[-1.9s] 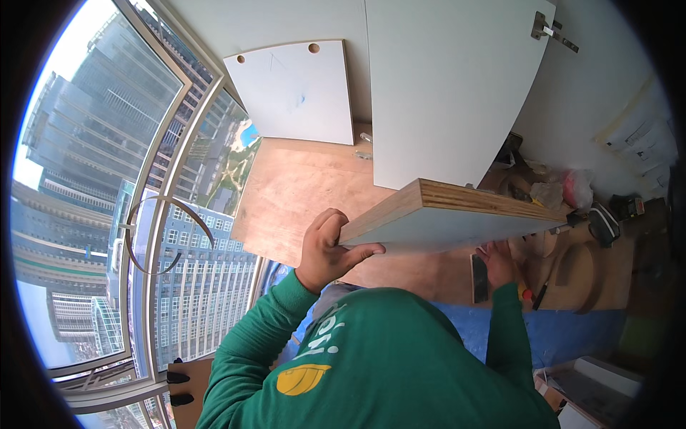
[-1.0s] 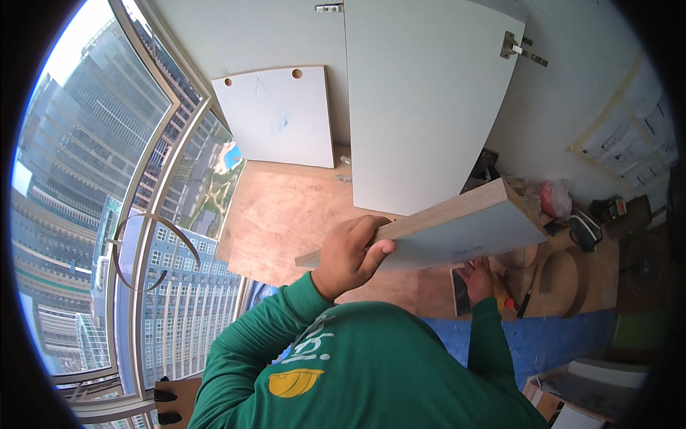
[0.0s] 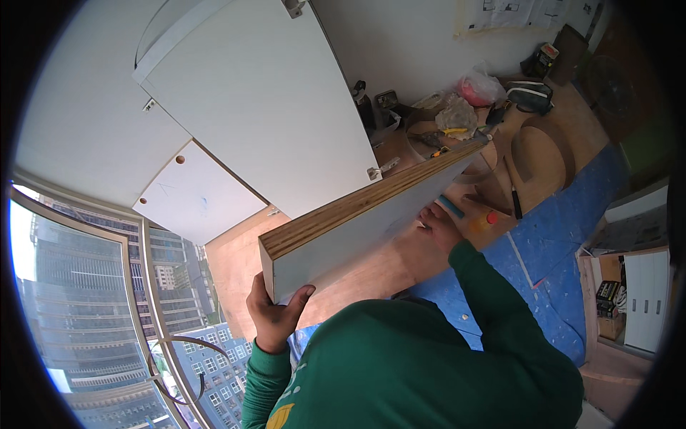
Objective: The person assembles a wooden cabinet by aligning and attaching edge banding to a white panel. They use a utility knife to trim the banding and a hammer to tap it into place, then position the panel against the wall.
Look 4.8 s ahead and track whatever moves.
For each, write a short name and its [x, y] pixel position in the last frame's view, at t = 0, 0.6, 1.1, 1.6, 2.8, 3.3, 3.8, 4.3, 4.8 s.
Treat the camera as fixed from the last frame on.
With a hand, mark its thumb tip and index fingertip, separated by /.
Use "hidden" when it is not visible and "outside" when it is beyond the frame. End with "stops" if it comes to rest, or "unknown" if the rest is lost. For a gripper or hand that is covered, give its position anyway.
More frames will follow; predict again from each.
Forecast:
white panel with blue lettering: [364, 227] [302, 190] [304, 197] [310, 184] [306, 176] [305, 178] [295, 176] stops
yellow and black utility knife: [376, 212] [376, 212] [376, 212] [367, 215] [402, 248] [410, 221] [408, 220] [394, 211] [394, 211]
left hand: [309, 285]/[281, 269] [240, 248]/[223, 232] [264, 203]/[251, 193] [283, 182]/[271, 171] [289, 156]/[284, 126] [296, 161]/[283, 125] [293, 227]/[282, 207] [176, 238]/[180, 239] [152, 205]/[147, 207]
right hand: [423, 209]/[418, 206] [371, 232]/[368, 224] [422, 272]/[427, 270] [388, 226]/[388, 210] [416, 271]/[425, 262] [409, 246]/[423, 242] [411, 242]/[421, 236] [296, 259]/[296, 248] [200, 137]/[210, 131]

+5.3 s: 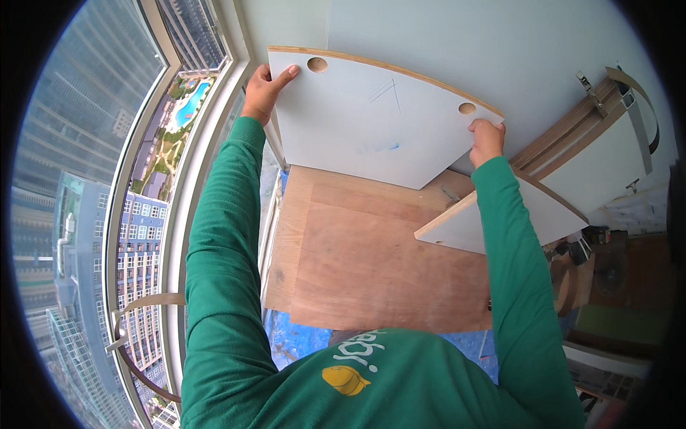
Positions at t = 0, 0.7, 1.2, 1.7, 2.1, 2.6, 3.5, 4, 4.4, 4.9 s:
white panel with blue caret mark: [375, 123] [354, 156] [399, 281] [443, 306] [440, 303] [464, 307] [461, 311] [459, 310] [461, 312] [459, 320]
left hand: [296, 67]/[287, 69] [179, 110]/[185, 97] [262, 280]/[243, 227] [357, 329]/[340, 297] [347, 326]/[332, 298] [492, 362]/[514, 347] [495, 330]/[508, 301] [494, 332]/[507, 302] [493, 336]/[510, 308] [494, 344]/[505, 322]
right hand: [471, 124]/[482, 118] [499, 177]/[508, 161] [510, 304]/[522, 281] [527, 326]/[538, 308] [523, 327]/[537, 308] [517, 325]/[531, 306] [525, 293]/[524, 295] [515, 293]/[514, 289] [514, 302]/[513, 302] [530, 294]/[527, 292]

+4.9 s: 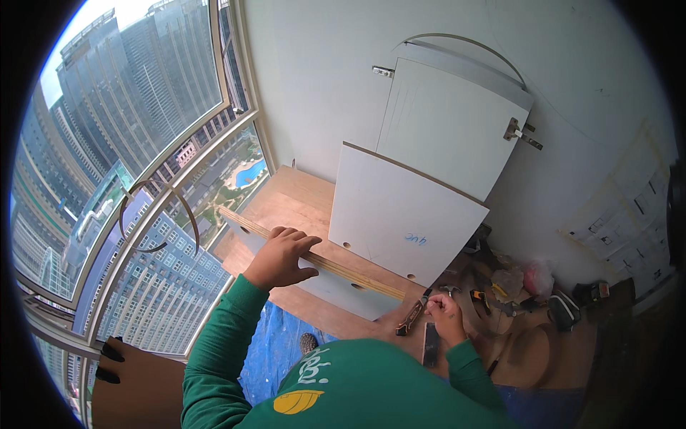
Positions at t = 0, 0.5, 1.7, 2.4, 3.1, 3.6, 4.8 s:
brown wood-grain edge banding strip: [472, 42] [472, 42] [472, 42] [455, 37] [535, 47] [373, 224] [321, 247]
left hand: [313, 273]/[319, 242] [314, 274]/[315, 245] [321, 275]/[321, 248] [297, 268]/[303, 244] [289, 262]/[294, 236] [284, 256]/[282, 220] [208, 189]/[212, 188]
right hand: [429, 304]/[428, 303] [416, 315]/[416, 315] [506, 157]/[506, 148] [484, 45]/[488, 42] [528, 33]/[528, 47] [379, 221]/[374, 237] [398, 270]/[404, 278]

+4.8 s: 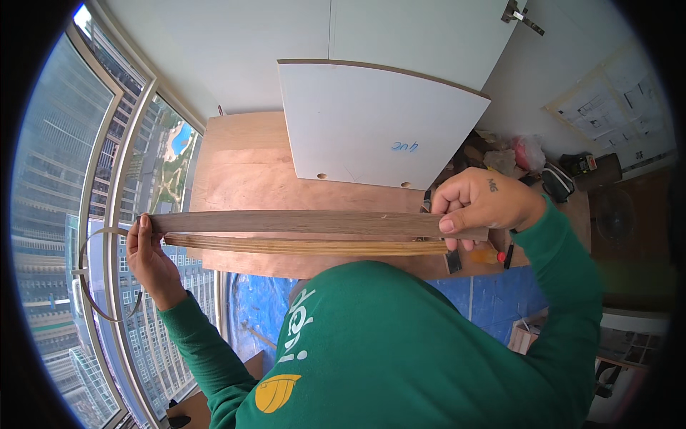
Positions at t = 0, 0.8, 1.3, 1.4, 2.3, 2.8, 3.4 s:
brown wood-grain edge banding strip: [316, 222] [296, 237] [278, 238] [280, 237] [262, 225] [266, 220] [280, 198]
left hand: [138, 221]/[141, 213] [148, 224]/[153, 220] [151, 223]/[161, 221] [151, 223]/[160, 220] [131, 214]/[144, 210] stops
right hand: [439, 225]/[445, 228] [452, 223]/[454, 234] [459, 219]/[459, 227] [460, 219]/[460, 226] [466, 220]/[465, 228] [467, 216]/[465, 225] [468, 176]/[463, 177]

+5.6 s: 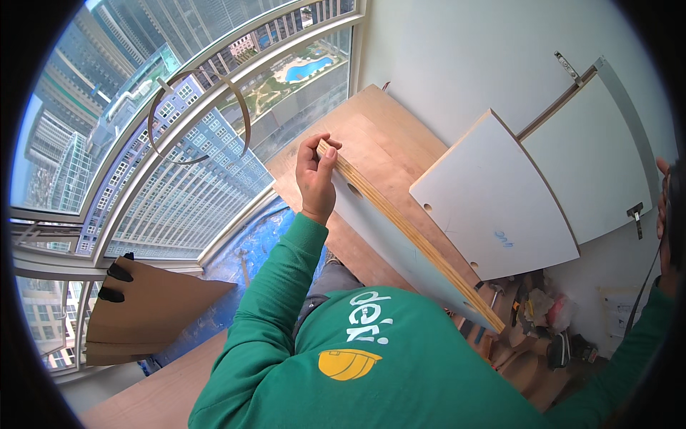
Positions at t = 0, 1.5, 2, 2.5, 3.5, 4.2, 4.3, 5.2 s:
white panel with blue caret mark: [402, 241] [404, 238] [407, 240] [410, 243] [417, 247] [418, 241] stops
brown wood-grain edge banding strip: [654, 268] [517, 209] [499, 174] [484, 167] [471, 144] [466, 132] [458, 131] [500, 180]
left hand: [330, 152]/[327, 134] [333, 156]/[351, 147] [341, 172]/[349, 144] [343, 173]/[351, 148] [347, 177]/[354, 155] [347, 172]/[353, 150] stops
right hand: [656, 170]/[643, 149] [374, 159]/[370, 140] [354, 156]/[362, 133] [345, 154]/[361, 129] [350, 162]/[364, 163] [358, 148]/[369, 152] [354, 154]/[365, 158] [364, 135]/[379, 137]

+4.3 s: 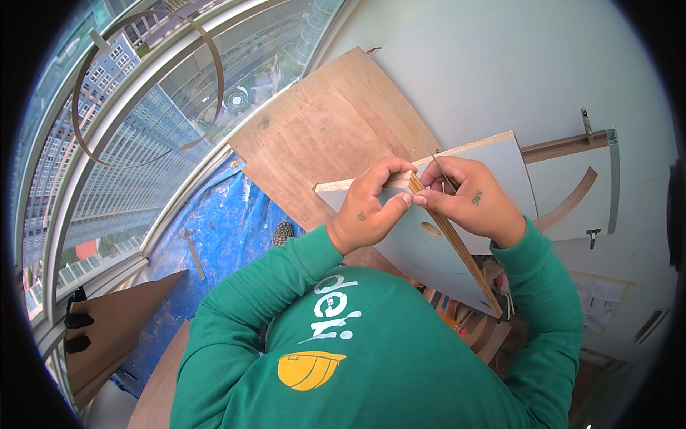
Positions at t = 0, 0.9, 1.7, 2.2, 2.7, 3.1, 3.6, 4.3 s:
brown wood-grain edge banding strip: [552, 219] [569, 268] [562, 273] [557, 257] [532, 211] [562, 265] [545, 271] [536, 277]
right hand: [427, 185]/[433, 188] [441, 165]/[441, 160] [432, 198]/[432, 178] [439, 175]/[441, 169] [415, 164]/[419, 173] [444, 183]/[441, 161] [431, 201]/[434, 176] [430, 200]/[429, 176]

